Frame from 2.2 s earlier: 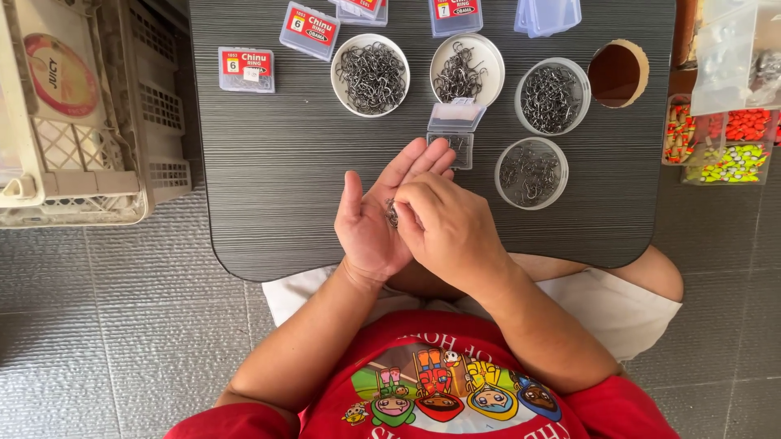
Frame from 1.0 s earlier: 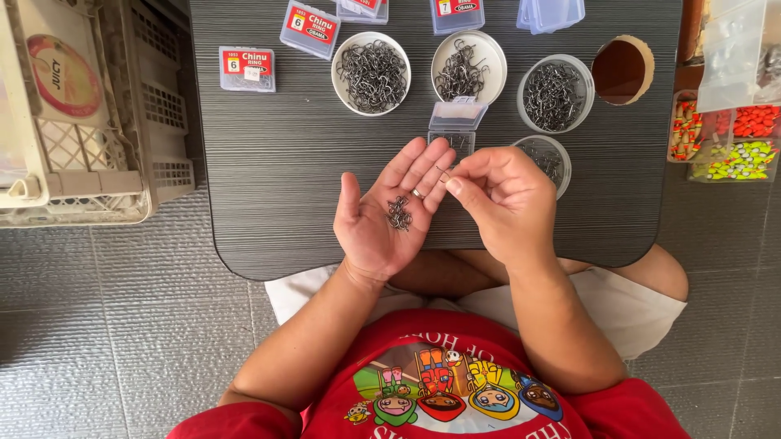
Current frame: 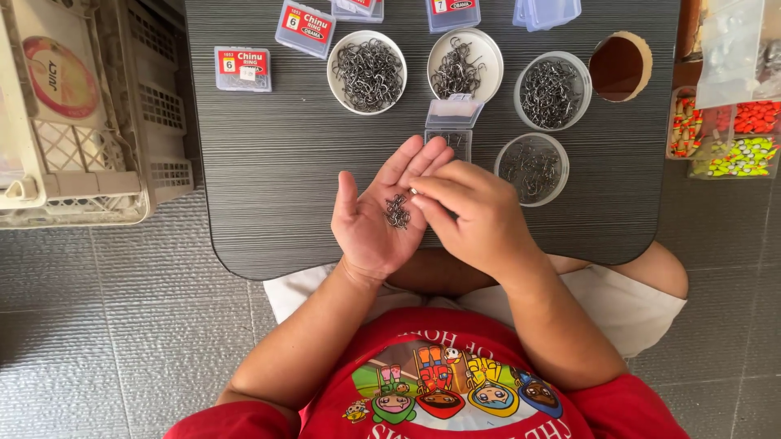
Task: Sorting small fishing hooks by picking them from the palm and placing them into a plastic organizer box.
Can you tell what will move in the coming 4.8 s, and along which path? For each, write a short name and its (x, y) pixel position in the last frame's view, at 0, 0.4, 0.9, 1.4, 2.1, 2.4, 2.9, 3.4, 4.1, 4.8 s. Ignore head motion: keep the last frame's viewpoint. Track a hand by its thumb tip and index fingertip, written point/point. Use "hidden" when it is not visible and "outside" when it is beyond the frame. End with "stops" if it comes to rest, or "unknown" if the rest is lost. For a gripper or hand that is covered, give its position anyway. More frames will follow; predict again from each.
single fishing hook: hidden hidden (406, 203) (457, 163) hidden hidden hidden hidden hidden hidden
left hand: (336, 180)/(418, 141) (336, 179)/(418, 139) (332, 178)/(417, 138) (334, 176)/(418, 136) (329, 183)/(412, 137) (326, 183)/(411, 137) (327, 180)/(413, 137) (327, 180)/(413, 140) (325, 183)/(415, 141) (322, 169)/(407, 132)
right hand: (418, 192)/(407, 184) (408, 197)/(401, 194) (416, 203)/(411, 204) (473, 169)/(468, 159) (475, 150)/(473, 134) (417, 204)/(415, 196) (407, 209)/(405, 204) (477, 168)/(468, 160) (487, 150)/(483, 138) (396, 198)/(388, 187)

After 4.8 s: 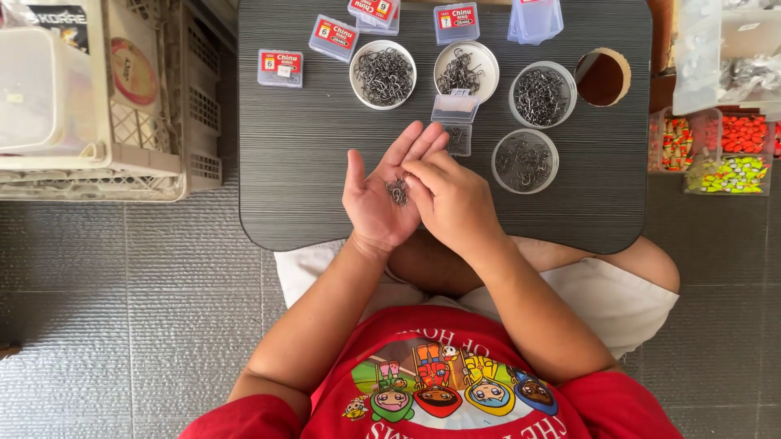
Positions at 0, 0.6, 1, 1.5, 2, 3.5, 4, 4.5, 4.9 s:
bunch of small fishing hooks: (398, 191) (384, 149) (391, 144) (389, 158) (394, 169) (407, 165) (411, 164) (402, 161) (404, 162)
left hand: (345, 156)/(419, 126) (340, 114)/(399, 97) (349, 107)/(407, 93) (339, 123)/(405, 100) (338, 134)/(412, 105) (349, 134)/(426, 101) (358, 133)/(436, 105) (342, 134)/(418, 96) (343, 133)/(420, 97)
right hand: (408, 180)/(401, 171) (394, 145)/(395, 140) (407, 134)/(403, 129) (466, 112)/(457, 111) (475, 107)/(467, 96) (429, 155)/(422, 153) (428, 143)/(422, 140) (478, 122)/(476, 117) (488, 112)/(486, 106)

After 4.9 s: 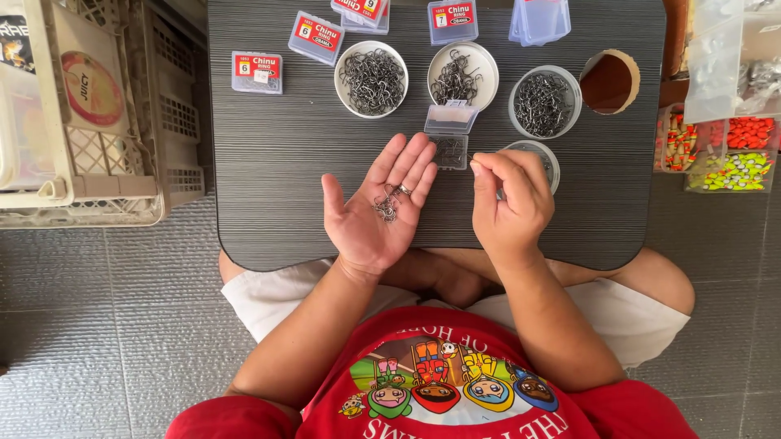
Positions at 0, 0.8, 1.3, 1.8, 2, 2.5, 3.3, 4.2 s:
bunch of small fishing hooks: (386, 209) (352, 196) (353, 195) (353, 194) (351, 194) (353, 198) stops
left hand: (316, 179)/(402, 136) (280, 177)/(362, 124) (282, 174)/(359, 122) (281, 174)/(360, 120) (279, 173)/(356, 120) (279, 173)/(358, 122) (284, 176)/(361, 124) (291, 172)/(369, 124)
right hand: (477, 159)/(475, 153) (388, 193)/(387, 181) (372, 181)/(376, 178) (367, 189)/(368, 188) (376, 196)/(373, 195) (474, 158)/(470, 147) (371, 175)/(367, 173) (382, 181)/(375, 176)

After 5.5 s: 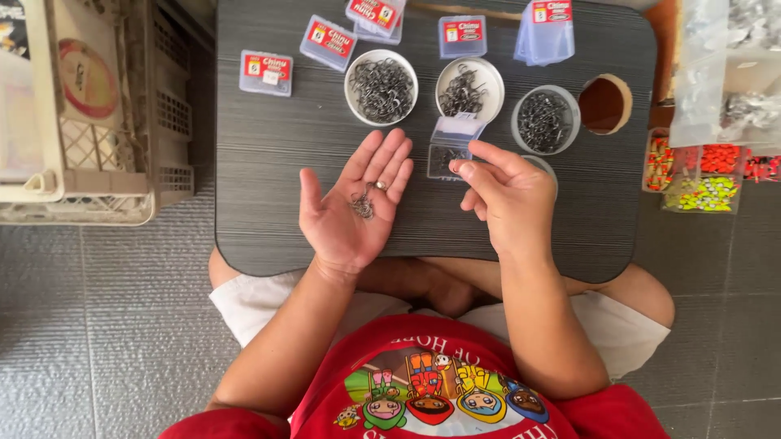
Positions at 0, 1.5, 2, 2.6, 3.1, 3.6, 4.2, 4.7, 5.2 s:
single fishing hook: hidden (412, 183) (453, 173) hidden hidden hidden hidden hidden hidden
left hand: (296, 171)/(378, 132) (301, 175)/(381, 135) (300, 172)/(380, 133) (307, 174)/(386, 138) (312, 175)/(388, 141) (308, 172)/(386, 136) (309, 175)/(385, 137) stops
right hand: (469, 171)/(475, 145) (425, 189)/(420, 184) (470, 176)/(458, 167) (404, 184)/(398, 180) (404, 186)/(398, 186) (484, 170)/(475, 158) (393, 190)/(382, 185) (381, 192)/(379, 188) (397, 190)/(396, 195)

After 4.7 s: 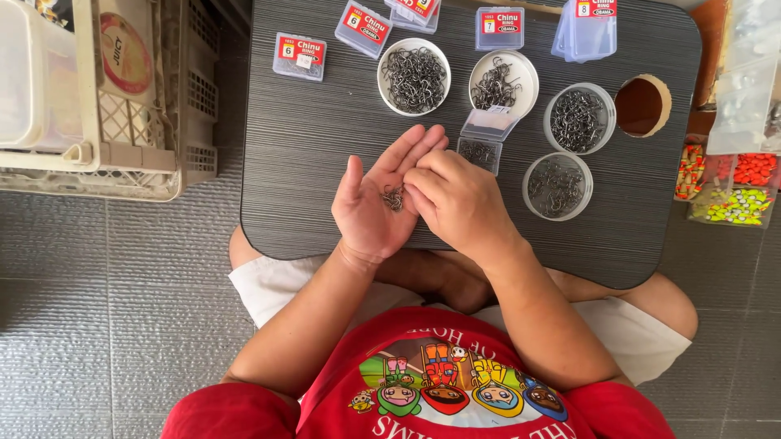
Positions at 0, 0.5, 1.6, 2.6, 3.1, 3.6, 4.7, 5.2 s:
right hand: (408, 181)/(406, 177) (426, 180)/(424, 184) (444, 180)/(442, 178) (496, 159)/(494, 152) (473, 166)/(478, 154) (403, 196)/(402, 191) (511, 162)/(511, 152) (477, 170)/(480, 159)

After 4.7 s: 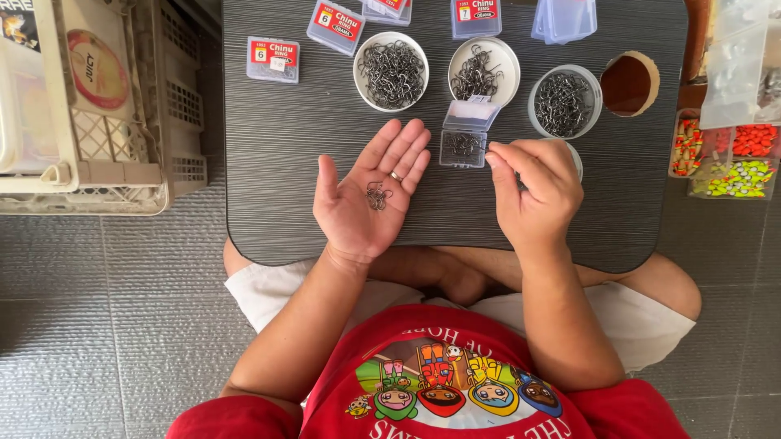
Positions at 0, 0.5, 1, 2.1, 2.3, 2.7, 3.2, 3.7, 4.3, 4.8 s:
right hand: (491, 152)/(490, 142) (458, 162)/(460, 150) (385, 193)/(384, 187) (512, 148)/(504, 141) (495, 149)/(497, 135) (402, 186)/(392, 179) (382, 184)/(377, 179) (479, 146)/(478, 138) (480, 142)/(487, 128) (386, 181)/(378, 177)

